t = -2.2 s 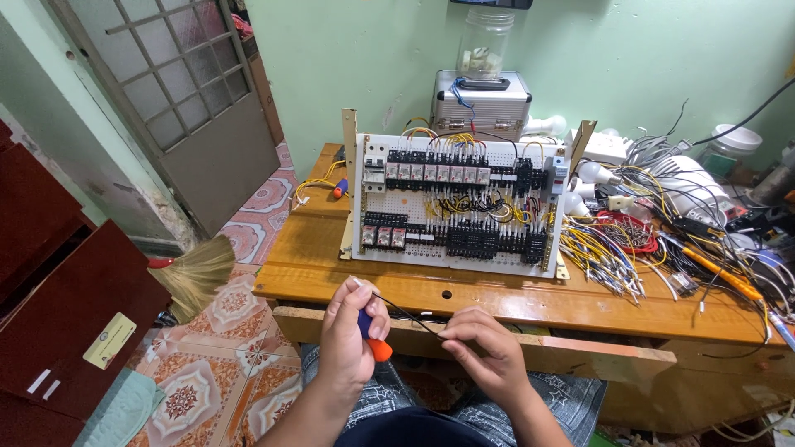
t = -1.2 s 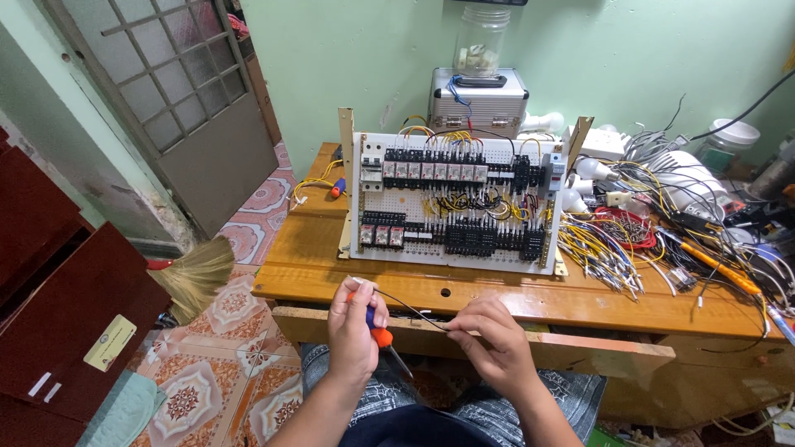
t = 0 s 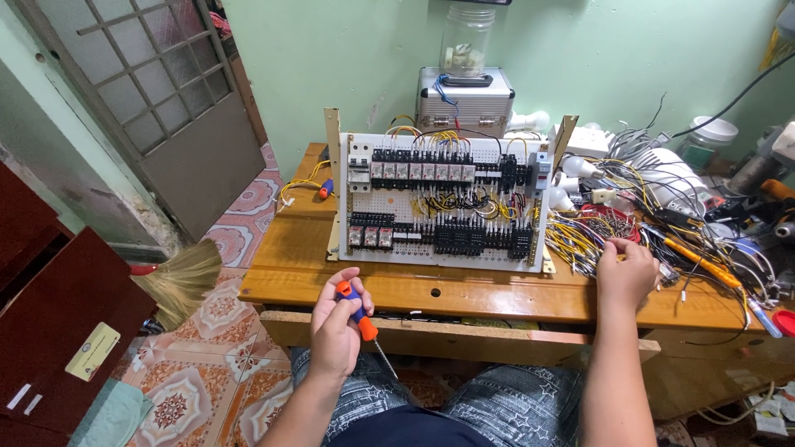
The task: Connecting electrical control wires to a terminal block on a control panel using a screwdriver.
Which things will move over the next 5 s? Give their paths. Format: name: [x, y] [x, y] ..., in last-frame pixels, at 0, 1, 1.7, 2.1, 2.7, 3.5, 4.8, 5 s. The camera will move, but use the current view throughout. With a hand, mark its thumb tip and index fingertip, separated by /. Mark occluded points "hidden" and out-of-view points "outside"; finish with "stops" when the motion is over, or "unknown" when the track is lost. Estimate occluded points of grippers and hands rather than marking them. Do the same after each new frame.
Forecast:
orange and blue screwdriver: [366, 328] [394, 196] hidden hidden hidden [385, 238] [415, 246] [413, 245]
left hand: [357, 302]/[356, 274] [403, 210]/[392, 202] [424, 202]/[429, 193] [421, 182]/[412, 170] [427, 195]/[429, 154] [380, 247]/[373, 234] [425, 266]/[424, 257] [425, 261]/[417, 252]
right hand: [613, 246]/[608, 244] [411, 211]/[416, 206] [418, 198]/[420, 208] [415, 202]/[420, 203] [415, 208]/[421, 216] [441, 183]/[446, 183] [418, 224]/[418, 221] [416, 225]/[418, 220]

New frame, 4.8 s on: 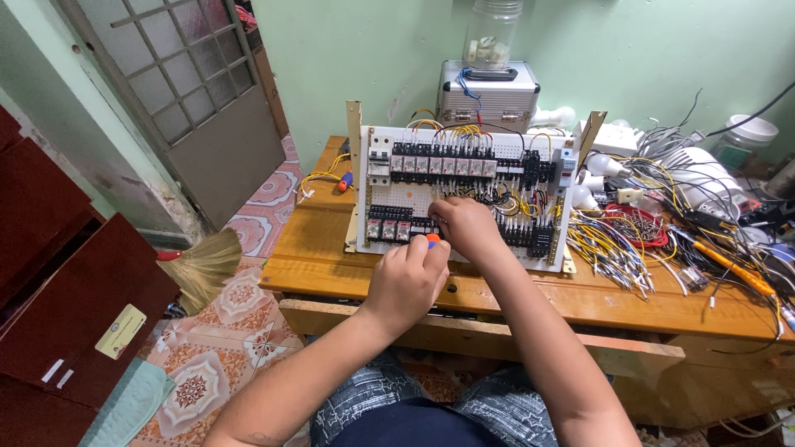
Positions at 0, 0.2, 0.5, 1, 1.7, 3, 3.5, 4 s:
orange and blue screwdriver: [432, 238] [430, 238] hidden hidden hidden [428, 238] [430, 237] [410, 292]
left hand: [442, 259]/[442, 250] [442, 254]/[434, 244] [443, 256]/[438, 225] [445, 248]/[433, 226] [433, 253]/[433, 210] [443, 252]/[421, 232] [438, 245]/[431, 226] [425, 290]/[433, 270]
right hand: [435, 218]/[436, 214] [433, 219]/[436, 214] [432, 218]/[436, 214] [434, 218]/[436, 214] [437, 219]/[439, 216] [437, 216]/[435, 214] [442, 202]/[439, 199] [447, 270]/[438, 261]

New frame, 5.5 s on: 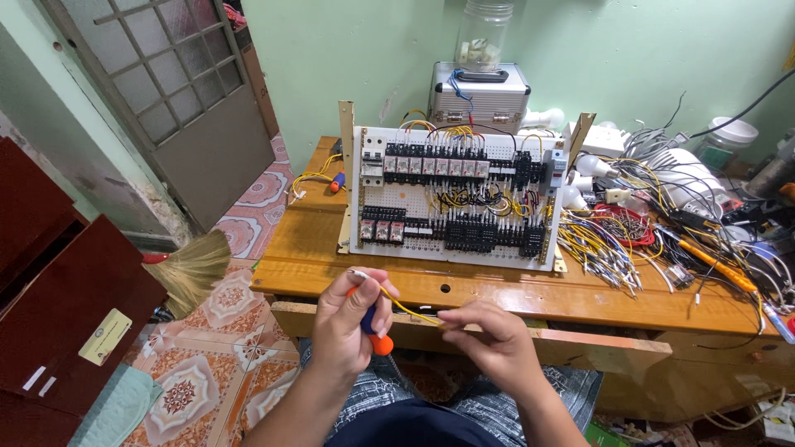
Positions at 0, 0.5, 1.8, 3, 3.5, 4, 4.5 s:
orange and blue screwdriver: [380, 343] [383, 349] [381, 325] [406, 199] [413, 191] hidden hidden
short yellow wire: [405, 309] [417, 313] [625, 216] hidden hidden hidden hidden
left hand: [373, 285]/[385, 278] [391, 289]/[397, 290] [395, 278]/[395, 264] [413, 210]/[402, 197] [424, 203]/[413, 189] [433, 202]/[447, 172] [442, 188]/[434, 179]
right hand: [445, 334]/[440, 318] [481, 315]/[460, 317] [616, 222]/[627, 211] [448, 215]/[446, 213] [424, 203]/[427, 201] [423, 196]/[429, 202] [425, 191]/[430, 192]

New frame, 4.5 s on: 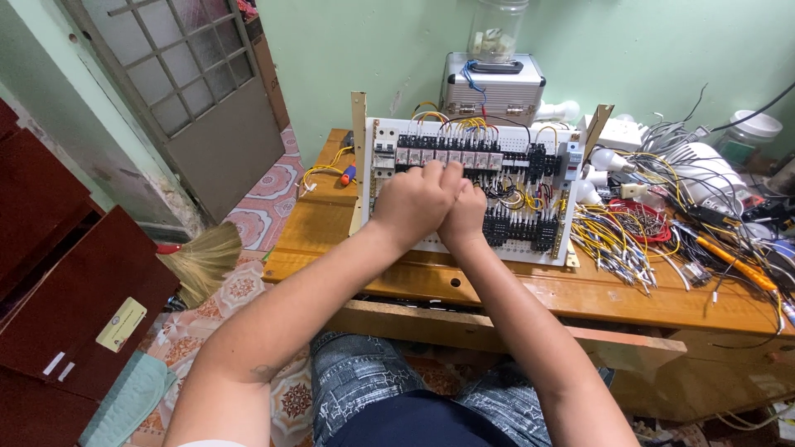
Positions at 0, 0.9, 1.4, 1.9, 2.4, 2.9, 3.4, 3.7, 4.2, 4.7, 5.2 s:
orange and blue screwdriver: hidden hidden [408, 206] [373, 222] [396, 227] [430, 236] [441, 233] [447, 234] [443, 235] [439, 236] [435, 237]
left hand: [456, 181]/[448, 172] [455, 190]/[448, 177] [398, 217]/[394, 208] [340, 234]/[340, 226] [386, 253]/[382, 230] [432, 263]/[428, 243] [452, 259]/[449, 240] [457, 253]/[460, 240] [462, 246]/[450, 226] [457, 241]/[442, 226] [450, 259]/[451, 214]
right hand: [438, 184]/[442, 186] [434, 200]/[439, 196] [435, 201]/[439, 200] [427, 192]/[428, 180] [471, 184]/[467, 166] [463, 194]/[461, 182] [448, 232]/[442, 200] [445, 235]/[443, 201] [445, 235]/[444, 209] stops

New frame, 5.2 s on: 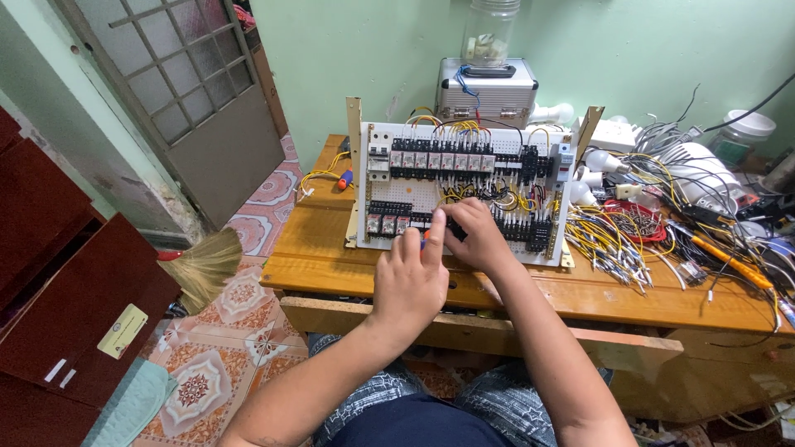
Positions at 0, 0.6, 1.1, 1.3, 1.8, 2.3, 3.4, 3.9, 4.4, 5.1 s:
orange and blue screwdriver: [425, 236] [424, 237] [422, 239] [413, 260] [367, 305] [374, 344] [363, 332] [370, 322] [393, 343] [397, 350]
short yellow wire: hidden hidden hidden hidden [425, 240] [426, 307] [408, 352] [408, 346] [435, 342] [433, 358]
left hand: [439, 257]/[440, 213] [449, 249]/[436, 221] [430, 246]/[417, 216] [411, 274]/[399, 242] [392, 296]/[378, 264] [406, 330]/[407, 326] [395, 323]/[387, 313] [404, 317]/[401, 310] [422, 335]/[422, 334] [426, 343]/[427, 342]
right hand: [440, 229]/[436, 211] [439, 232]/[435, 213] [453, 211]/[434, 205] [453, 202]/[433, 199] [454, 262]/[434, 254] [464, 328]/[442, 320] [433, 381]/[427, 372] [431, 372]/[422, 363] [442, 360]/[430, 344] [440, 372]/[439, 371]

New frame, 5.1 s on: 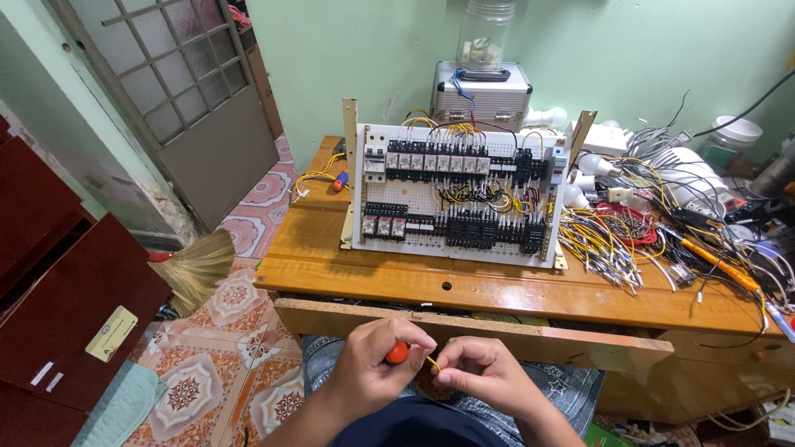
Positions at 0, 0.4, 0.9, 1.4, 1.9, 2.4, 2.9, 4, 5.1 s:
orange and blue screwdriver: [396, 354] [389, 345] [402, 350] [393, 353] [384, 357] [388, 368] [392, 378] [384, 353] [390, 350]
short yellow wire: [432, 361] [440, 354] [438, 357] [431, 353] [420, 347] [430, 353] [441, 355] [438, 357] [424, 335]
left hand: [425, 347]/[427, 346] [423, 347]/[423, 329] [440, 360]/[431, 354] [426, 349]/[431, 342] [406, 329]/[405, 336] [407, 334]/[409, 340] [416, 349]/[423, 352] [426, 354]/[420, 347] [402, 306]/[411, 298]
right hand: [439, 375]/[437, 374] [448, 366]/[442, 366] [443, 375]/[436, 367] [424, 377]/[426, 367] [433, 366]/[428, 356] [456, 364]/[453, 360] [461, 348]/[464, 343] [448, 373]/[452, 363] [440, 361]/[438, 352]

